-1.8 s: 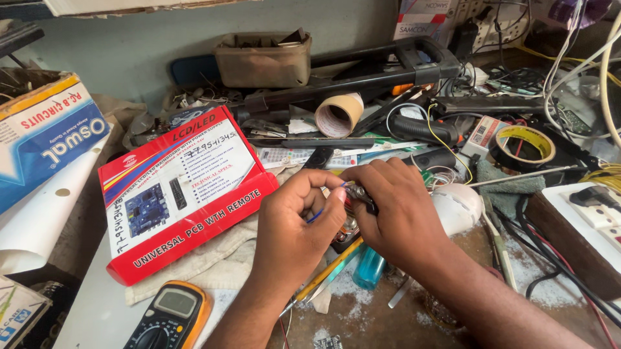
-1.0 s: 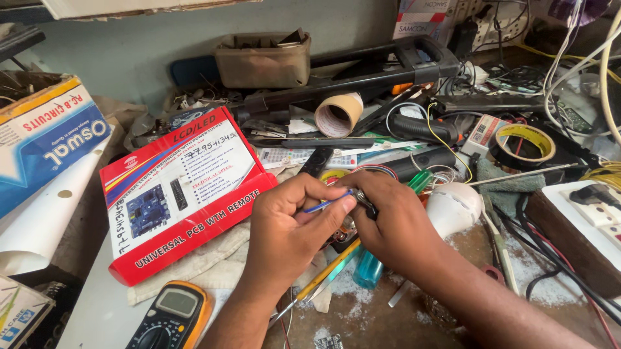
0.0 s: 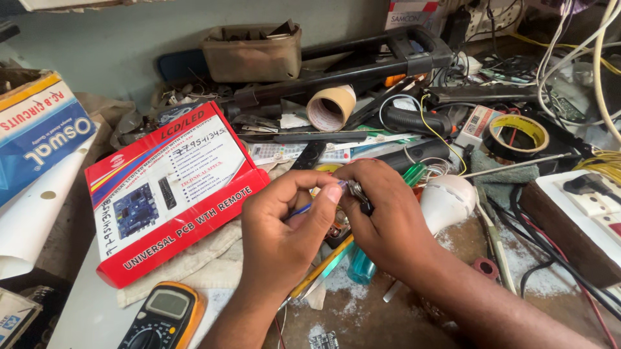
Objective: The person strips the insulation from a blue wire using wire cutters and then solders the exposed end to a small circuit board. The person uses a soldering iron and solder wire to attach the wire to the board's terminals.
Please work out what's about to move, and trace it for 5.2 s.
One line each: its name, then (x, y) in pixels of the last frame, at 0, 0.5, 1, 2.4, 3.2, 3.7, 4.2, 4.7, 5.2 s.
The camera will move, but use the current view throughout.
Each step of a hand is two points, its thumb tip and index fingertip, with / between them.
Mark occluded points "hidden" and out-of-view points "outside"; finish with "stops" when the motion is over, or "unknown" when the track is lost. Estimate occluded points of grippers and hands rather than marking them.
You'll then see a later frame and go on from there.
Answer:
thin blue wire: (305, 208) (304, 209) (312, 208) (309, 210) (311, 211) (315, 200) (320, 217) (330, 182) (331, 182)
left hand: (335, 192)/(337, 186) (334, 191)/(337, 188) (343, 202)/(339, 194) (335, 191)/(332, 185) (337, 191)/(336, 184) (346, 194)/(341, 183) (347, 194)/(337, 196) (325, 188)/(332, 185) (332, 191)/(339, 185)

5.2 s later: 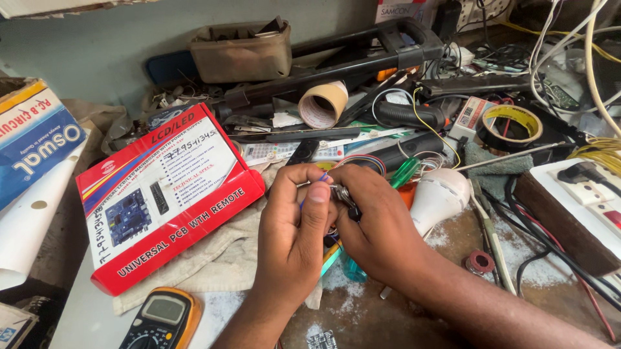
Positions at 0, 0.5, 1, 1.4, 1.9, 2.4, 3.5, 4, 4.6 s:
thin blue wire: (320, 181) (318, 191) (303, 207) (317, 215) (284, 202) (266, 211) hidden hidden outside
left hand: (322, 191)/(328, 183) (332, 193)/(330, 181) (330, 201)/(319, 203) (340, 203)/(328, 202) (305, 185)/(313, 187) (300, 190)/(300, 186) outside outside outside
right hand: (340, 207)/(329, 178) (341, 196)/(331, 177) (338, 205)/(331, 176) (340, 190)/(338, 166) (368, 149)/(376, 123) (423, 301)/(423, 246) outside outside outside

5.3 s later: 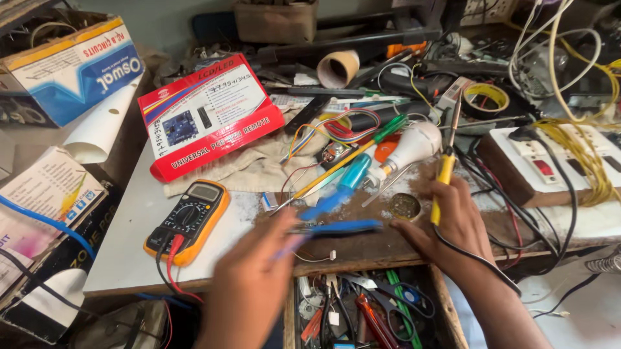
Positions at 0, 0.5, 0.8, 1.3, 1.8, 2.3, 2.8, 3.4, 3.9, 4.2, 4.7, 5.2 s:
thin blue wire: (284, 252) (218, 265) (300, 252) (379, 264) (389, 215) (374, 216) (393, 203) (393, 203) (391, 209) (390, 210) (388, 211) (384, 212)
yellow soldering iron: (445, 170) (399, 191) (415, 185) (464, 199) (501, 198) (493, 209) (490, 209) (484, 203) (487, 201) (489, 202) (483, 203) (483, 204)
blue-handled wire cutters: (323, 219) (235, 236) stops
round flux tin: (405, 207) (389, 231) (390, 229) (397, 227) stops
left hand: (291, 245)/(285, 213) (224, 254)/(210, 233) (300, 268)/(297, 246) (374, 267)/(376, 265) (386, 216)/(386, 216) (388, 210)/(387, 203) (391, 210)/(390, 200) stops
right hand: (398, 224)/(427, 186) (397, 247)/(398, 213) (387, 241)/(407, 204) (463, 210)/(469, 194) (518, 201)/(572, 190) (515, 213)/(536, 206) (514, 211)/(503, 213) (507, 203)/(492, 207) (507, 201)/(493, 205) (508, 205)/(494, 206) (506, 204)/(489, 210) (503, 206)/(500, 206)

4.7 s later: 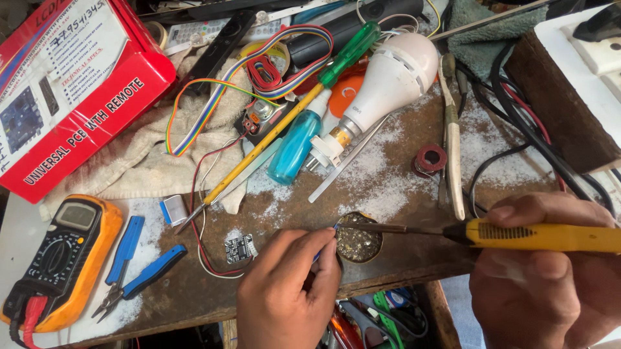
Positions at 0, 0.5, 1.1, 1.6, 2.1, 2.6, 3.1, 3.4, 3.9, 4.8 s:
thin blue wire: (324, 247) (314, 257) (297, 273) (291, 288) (291, 292) (314, 272) (287, 263) (280, 274) (274, 282) (228, 304)
yellow soldering iron: (503, 234) (503, 237) (549, 237) (516, 237) (515, 237) (543, 233) (551, 245) (539, 295) (473, 214) (440, 223)
small red solder spool: (430, 160) (430, 160) (430, 160) (430, 160) (430, 160) (430, 160) (430, 160) (430, 160) (430, 160) (425, 174)
left hand: (331, 246)/(327, 229) (331, 245)/(326, 231) (315, 264)/(310, 236) (310, 276)/(293, 261) (309, 276)/(292, 269) (304, 277)/(305, 257) (277, 275)/(296, 259) (272, 283)/(284, 275) (268, 292)/(280, 281) (210, 283)/(225, 255)
right hand: (555, 256)/(515, 239) (548, 260)/(541, 238) (587, 270)/outside (563, 265)/outside (558, 260)/outside (602, 265)/outside (589, 257)/outside (545, 339)/(562, 269) (395, 248)/(442, 218) (387, 264)/(408, 219)

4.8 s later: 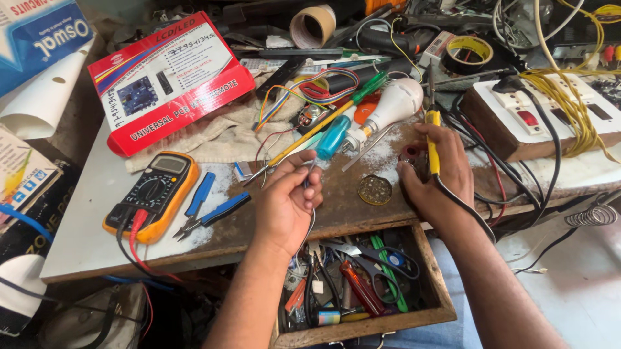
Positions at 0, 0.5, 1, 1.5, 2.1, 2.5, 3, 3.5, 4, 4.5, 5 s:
thin blue wire: (310, 189) (311, 207) (337, 212) (329, 221) (333, 216) (359, 196) (391, 201) (398, 192) (403, 182) stops
yellow soldering iron: (433, 131) (434, 138) (423, 143) (421, 142) (426, 139) (427, 131) (510, 143) (510, 150) (510, 155) (503, 153) (503, 151)
small red solder spool: (413, 154) (408, 156) (395, 164) (399, 168) (399, 169) (400, 172) stops
left hand: (303, 172)/(314, 157) (300, 177)/(309, 158) (324, 182)/(329, 175) (329, 188)/(330, 183) (336, 187)/(338, 183) (359, 202)/(357, 199) (401, 202)/(396, 195) (391, 207)/(401, 190) (390, 202)/(399, 181) stops
right hand: (404, 165)/(420, 128) (406, 169)/(421, 134) (398, 181)/(410, 142) (388, 180)/(406, 143) (397, 168)/(410, 135) (413, 157)/(421, 129) (534, 148)/(544, 131) (532, 143)/(570, 126) (514, 143)/(548, 126) (510, 141)/(541, 125) (507, 142)/(536, 126)

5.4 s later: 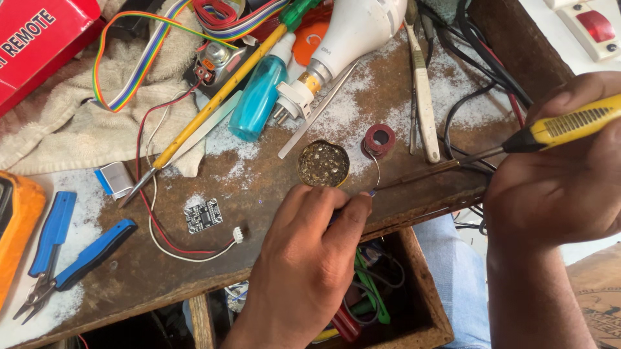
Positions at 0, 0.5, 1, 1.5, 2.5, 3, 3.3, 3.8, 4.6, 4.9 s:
thin blue wire: (369, 194) (353, 209) (353, 211) (350, 211) (360, 305) outside outside outside outside outside
yellow soldering iron: (561, 127) (574, 127) (568, 132) (573, 131) outside outside outside outside (110, 258) (85, 252)
left hand: (351, 229)/(364, 197) (363, 244)/(369, 207) (369, 242)/(372, 205) (355, 235)/(372, 203) (353, 312)/(357, 277) outside outside outside outside outside
right hand: (589, 120)/outside (591, 118)/outside (600, 118)/outside (601, 119)/outside outside outside/(607, 204) outside outside (164, 314)/(117, 338) (146, 316)/(96, 306)

